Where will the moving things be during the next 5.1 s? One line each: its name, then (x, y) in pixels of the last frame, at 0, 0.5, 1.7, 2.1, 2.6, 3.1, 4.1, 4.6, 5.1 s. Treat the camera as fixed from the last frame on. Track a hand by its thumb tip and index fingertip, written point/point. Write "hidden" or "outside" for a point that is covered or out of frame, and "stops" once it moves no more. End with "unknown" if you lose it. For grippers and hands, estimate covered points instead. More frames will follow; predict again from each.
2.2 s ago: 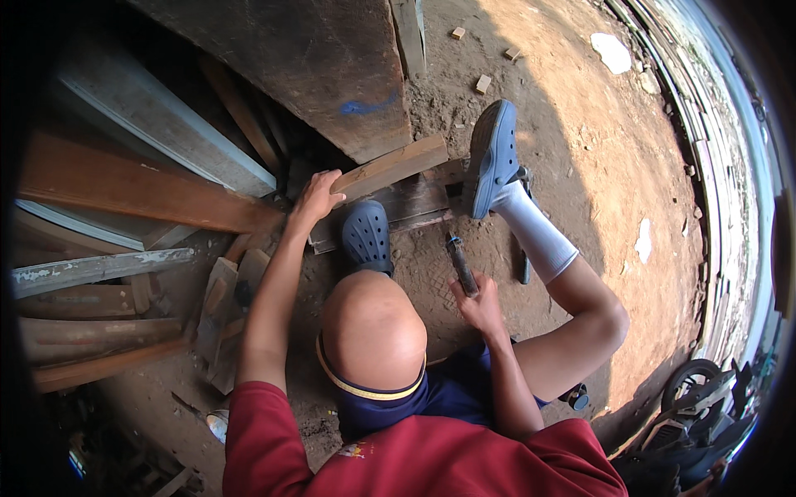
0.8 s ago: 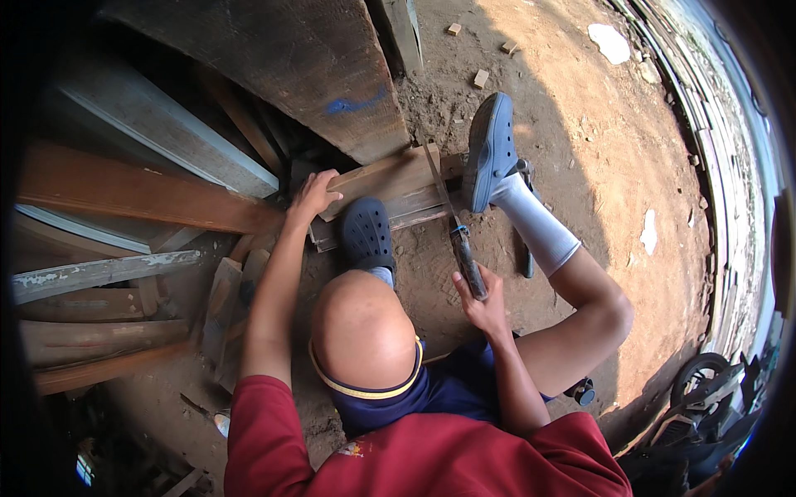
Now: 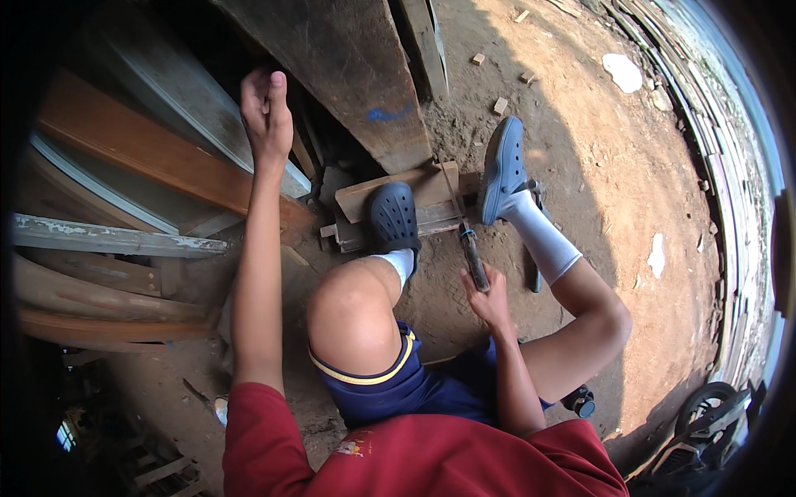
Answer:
right hand: (465, 272)/(475, 280) (457, 267)/(466, 276) (456, 263)/(469, 275) (449, 261)/(461, 272) (454, 253)/(465, 264) (457, 253)/(466, 263) (456, 255)/(465, 265) (460, 265)/(471, 277) (461, 258)/(475, 272)

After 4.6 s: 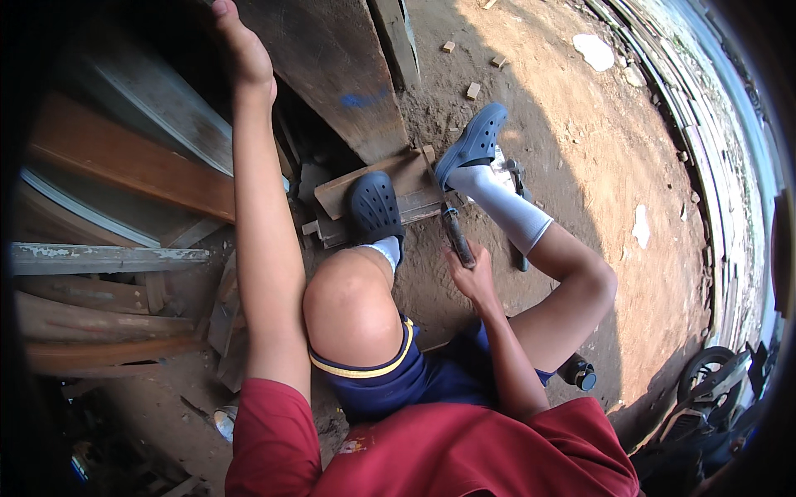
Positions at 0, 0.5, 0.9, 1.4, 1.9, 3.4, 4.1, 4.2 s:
hand saw with dark handle: (446, 211) (446, 203) (439, 189) (443, 200) (446, 203) (444, 190) (442, 194) (441, 198)
right hand: (447, 248)/(459, 260) (448, 241)/(463, 254) (438, 221)/(450, 231) (441, 233)/(454, 244) (448, 239)/(460, 252) (448, 222)/(458, 236) (448, 234)/(452, 242) (447, 238)/(452, 245)

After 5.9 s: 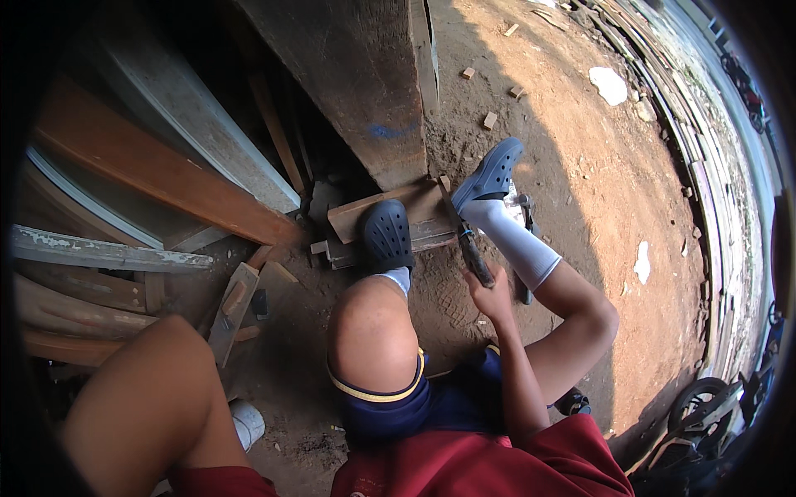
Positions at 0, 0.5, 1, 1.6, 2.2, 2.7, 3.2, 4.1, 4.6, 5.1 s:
hand saw with dark handle: (463, 231) (461, 229) (463, 242) (456, 249) (458, 242) (458, 245) (455, 230) (463, 250) (453, 228) (456, 242)
right hand: (467, 271)/(477, 281) (467, 269)/(474, 279) (461, 274)/(470, 285) (459, 281)/(467, 291) (460, 280)/(468, 290) (459, 282)/(468, 292) (456, 268)/(465, 278) (463, 283)/(472, 293) (453, 263)/(464, 274) (455, 283)/(466, 294)

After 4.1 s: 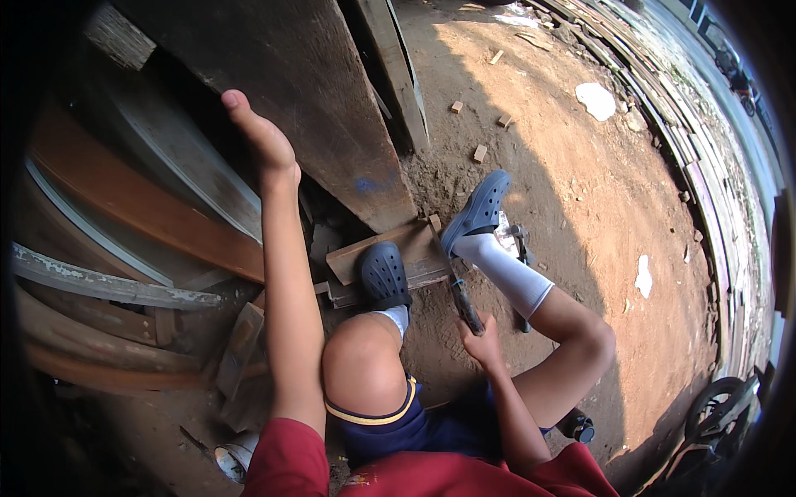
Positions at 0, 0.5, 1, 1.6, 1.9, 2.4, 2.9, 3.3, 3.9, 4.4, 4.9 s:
hand saw with dark handle: (455, 282) (444, 262) (449, 275) (450, 271) (461, 296) (447, 270) (451, 275) (447, 276) (460, 302) (454, 287) (448, 272)
right hand: (457, 314)/(467, 323) (446, 296)/(458, 306) (450, 314)/(461, 324) (452, 305)/(463, 317) (460, 329)/(470, 339) (451, 309)/(460, 320) (453, 312)/(461, 323) (449, 313)/(460, 324) (460, 336)/(468, 344) (457, 324)/(466, 334) (450, 308)/(462, 320)

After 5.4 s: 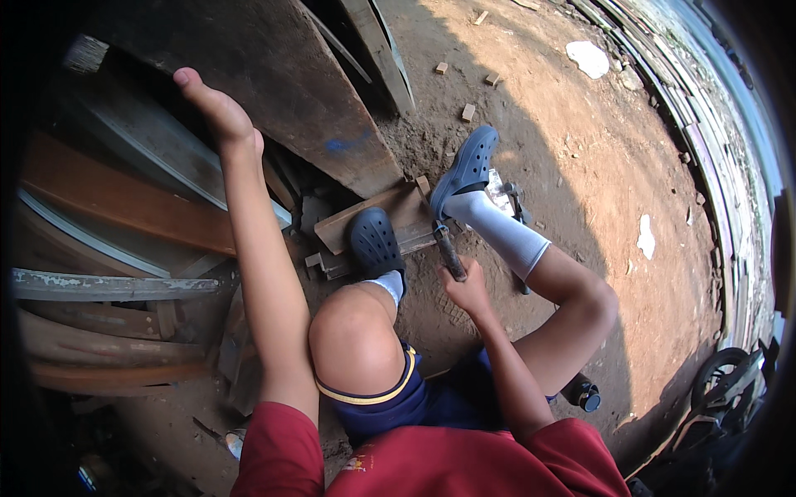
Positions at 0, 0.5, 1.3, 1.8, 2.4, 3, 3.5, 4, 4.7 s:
hand saw with dark handle: (440, 230) (453, 273) (445, 231) (439, 235) (427, 240) (452, 266) (454, 260) (456, 271) (456, 272)
right hand: (443, 268)/(453, 276) (457, 315)/(467, 325) (449, 266)/(460, 277) (440, 270)/(450, 281) (421, 278)/(430, 287) (453, 304)/(463, 316) (457, 299)/(468, 312) (459, 309)/(470, 323) (459, 312)/(468, 322)

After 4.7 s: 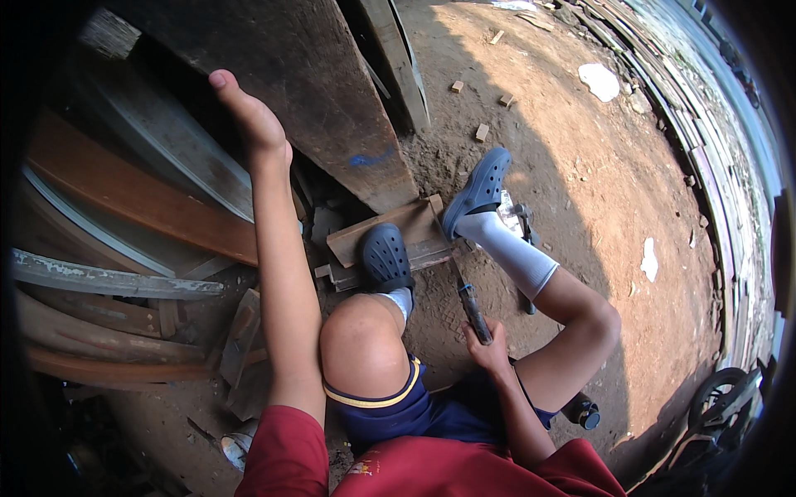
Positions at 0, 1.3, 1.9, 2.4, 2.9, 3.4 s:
hand saw with dark handle: (464, 287) (462, 279) (463, 284) (460, 283) (464, 278) (477, 260)
right hand: (466, 326)/(474, 336) (462, 317)/(473, 329) (465, 324)/(476, 337) (465, 320)/(472, 333) (471, 315)/(478, 327) (491, 296)/(497, 309)

